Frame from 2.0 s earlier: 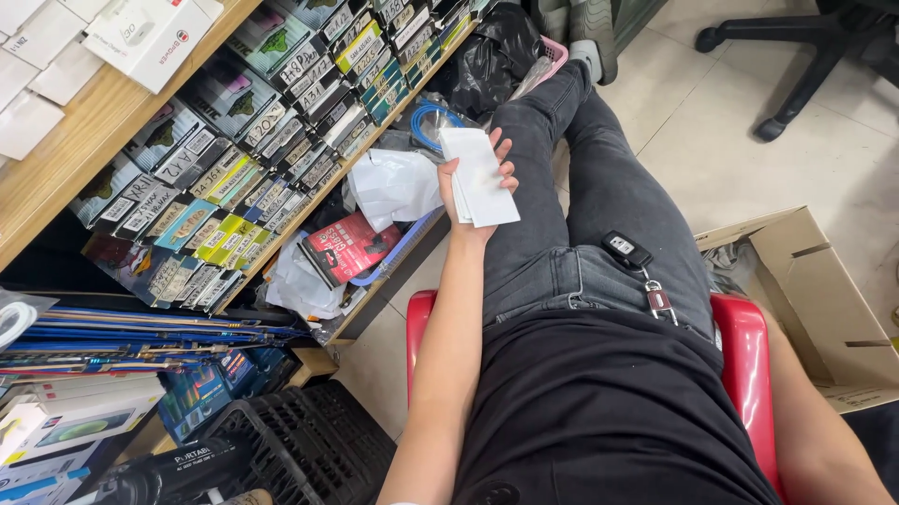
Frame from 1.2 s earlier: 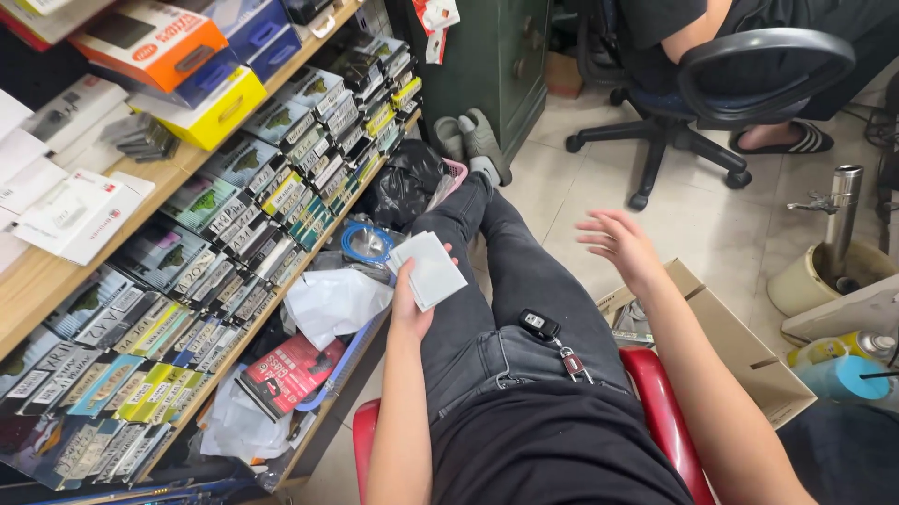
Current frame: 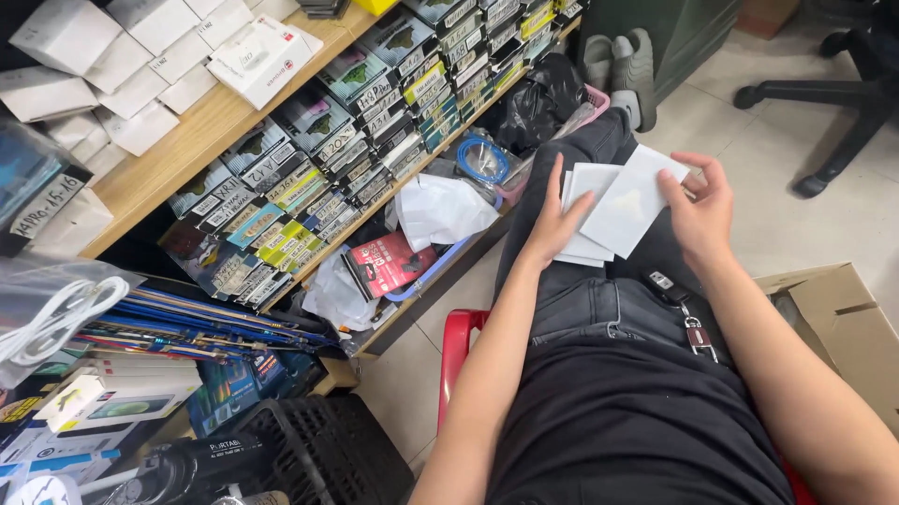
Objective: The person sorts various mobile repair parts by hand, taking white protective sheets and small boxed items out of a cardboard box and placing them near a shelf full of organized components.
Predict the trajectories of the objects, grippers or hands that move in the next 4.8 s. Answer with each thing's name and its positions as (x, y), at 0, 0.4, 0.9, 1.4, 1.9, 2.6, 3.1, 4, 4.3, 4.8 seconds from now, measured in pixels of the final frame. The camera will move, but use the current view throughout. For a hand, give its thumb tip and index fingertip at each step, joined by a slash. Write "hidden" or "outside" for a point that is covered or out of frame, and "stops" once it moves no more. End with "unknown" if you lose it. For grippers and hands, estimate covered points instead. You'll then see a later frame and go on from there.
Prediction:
stack of white paper sleeves: (584, 224) (586, 241) (592, 241) (590, 236) (588, 242) (584, 235) (586, 238) (577, 228) (583, 233) (584, 238)
white paper sleeve: (634, 201) (619, 197) (625, 197) (620, 189) (599, 195) (594, 187) (598, 187) (574, 174) (585, 180) (595, 184)
black screen protector with gold logo: hidden hidden (667, 156) (729, 147) (641, 183) (635, 179) (633, 180) (614, 157) (623, 170) (632, 176)
left hand: (590, 190)/(566, 160) (614, 215)/(612, 208) (610, 215)/(604, 231) (601, 205)/(604, 215) (614, 203)/(601, 228) (606, 201)/(596, 225) (607, 202)/(598, 223) (588, 188)/(585, 208) (597, 196)/(590, 216) (601, 200)/(591, 221)
right hand: (661, 173)/(673, 156) (670, 163)/(662, 173) (677, 156)/(679, 171) (773, 140)/(757, 134) (673, 165)/(689, 132) (647, 171)/(652, 138) (662, 164)/(668, 133) (603, 217)/(585, 194) (658, 168)/(658, 139) (636, 180)/(625, 159)

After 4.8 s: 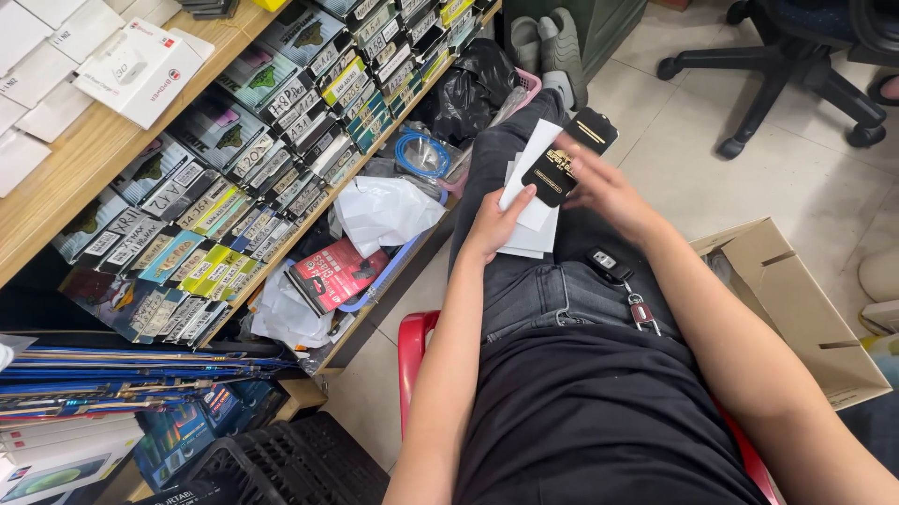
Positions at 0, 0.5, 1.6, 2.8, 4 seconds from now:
white paper sleeve: (534, 170) (533, 169) (530, 170) (524, 167) (546, 195)
left hand: (542, 185)/(535, 207) (542, 185)/(537, 208) (544, 186)/(538, 207) (532, 185)/(532, 200) (530, 181)/(546, 192)
right hand: (572, 161)/(561, 140) (543, 197)/(528, 170) (588, 158)/(597, 117) (580, 161)/(590, 114) (570, 176)/(568, 131)

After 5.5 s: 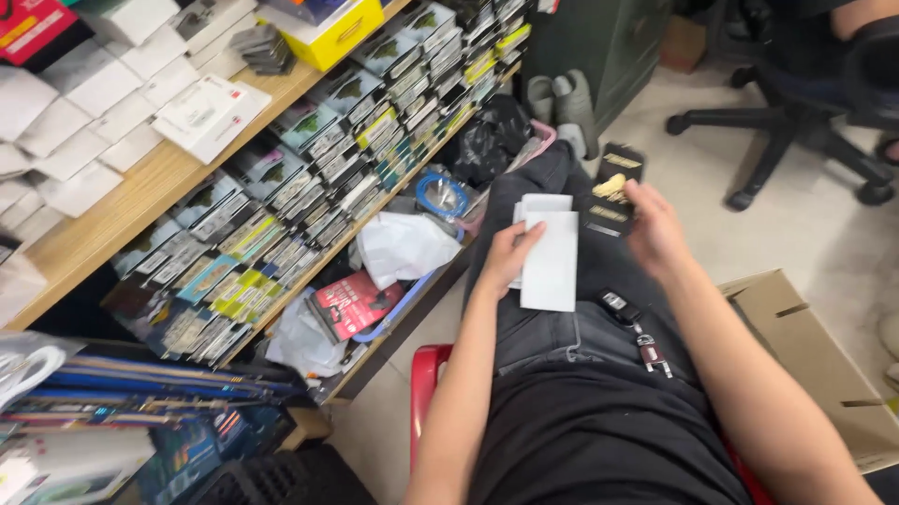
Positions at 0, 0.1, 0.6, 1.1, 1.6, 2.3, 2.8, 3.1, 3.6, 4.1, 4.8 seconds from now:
stack of white paper sleeves: (531, 217) (534, 217) (529, 224) (533, 218) (529, 219) (535, 215) (538, 247) (537, 246) (544, 251) (541, 250) (529, 239)
white paper sleeve: (549, 261) (551, 262) (554, 267) (547, 270) (545, 271) (544, 261) (616, 205) (775, 261) (740, 402) hidden hidden
black screen protector with gold logo: (614, 191) (618, 179) (592, 180) (579, 200) (566, 208) hidden hidden hidden hidden hidden hidden
left hand: (547, 222)/(546, 227) (552, 229)/(550, 231) (558, 233)/(560, 234) (559, 233)/(558, 236) (552, 232)/(554, 236) (545, 225)/(547, 229) (540, 227)/(549, 228) (541, 229)/(554, 228) (549, 234)/(562, 235) (535, 243)/(553, 231) (549, 237)/(539, 208)
right hand: (621, 178)/(616, 191) (628, 177)/(629, 192) (603, 195)/(602, 184) (588, 212)/(586, 198) (580, 223)/(588, 183) (563, 237)/(561, 217) (652, 198)/(660, 169) (799, 288)/(841, 273) (745, 422)/(764, 429) (746, 375)/(754, 383) (581, 208)/(583, 199)

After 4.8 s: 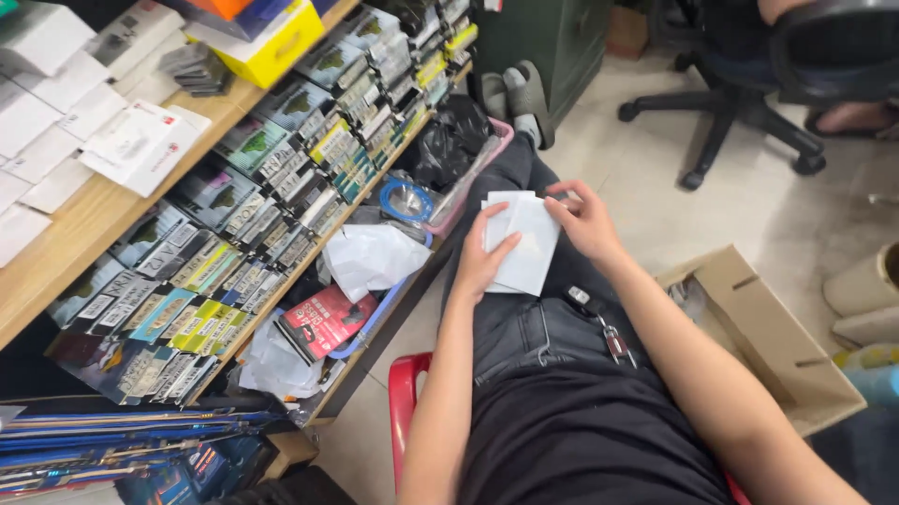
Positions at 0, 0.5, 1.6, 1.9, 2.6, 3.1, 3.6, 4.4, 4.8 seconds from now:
stack of white paper sleeves: (503, 238) (508, 252) (512, 269) (512, 268) (509, 265) (508, 265) (500, 261) stops
white paper sleeve: (524, 244) (532, 242) (538, 236) (539, 237) (531, 234) (514, 225) (499, 219) (508, 221) (498, 219)
black screen protector with gold logo: hidden hidden hidden (568, 191) (603, 175) (550, 207) (537, 201) (543, 209) (533, 204)
left hand: (522, 235)/(510, 207) (541, 237)/(523, 227) (538, 249)/(532, 248) (535, 248)/(532, 249) (529, 238)/(525, 249) (523, 233)/(519, 250) (507, 226)/(504, 248) (517, 230)/(510, 254) (507, 225)/(504, 249)
right hand: (551, 202)/(552, 193) (559, 197)/(557, 208) (570, 188)/(568, 194) (574, 182)/(569, 194) (625, 164)/(619, 183) (567, 190)/(570, 191) (522, 238)/(503, 223) (540, 215)/(530, 193) (529, 231)/(516, 206)

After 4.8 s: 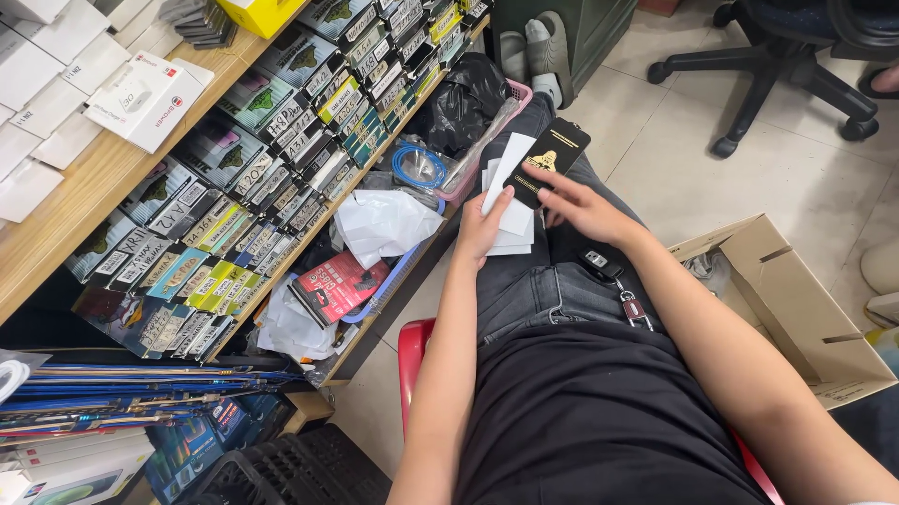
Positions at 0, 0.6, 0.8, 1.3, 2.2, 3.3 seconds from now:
right hand: (541, 191)/(528, 165) (544, 191)/(527, 192) (573, 159)/(565, 139) (533, 205)/(518, 182) (542, 191)/(528, 172) (566, 168)/(551, 158)

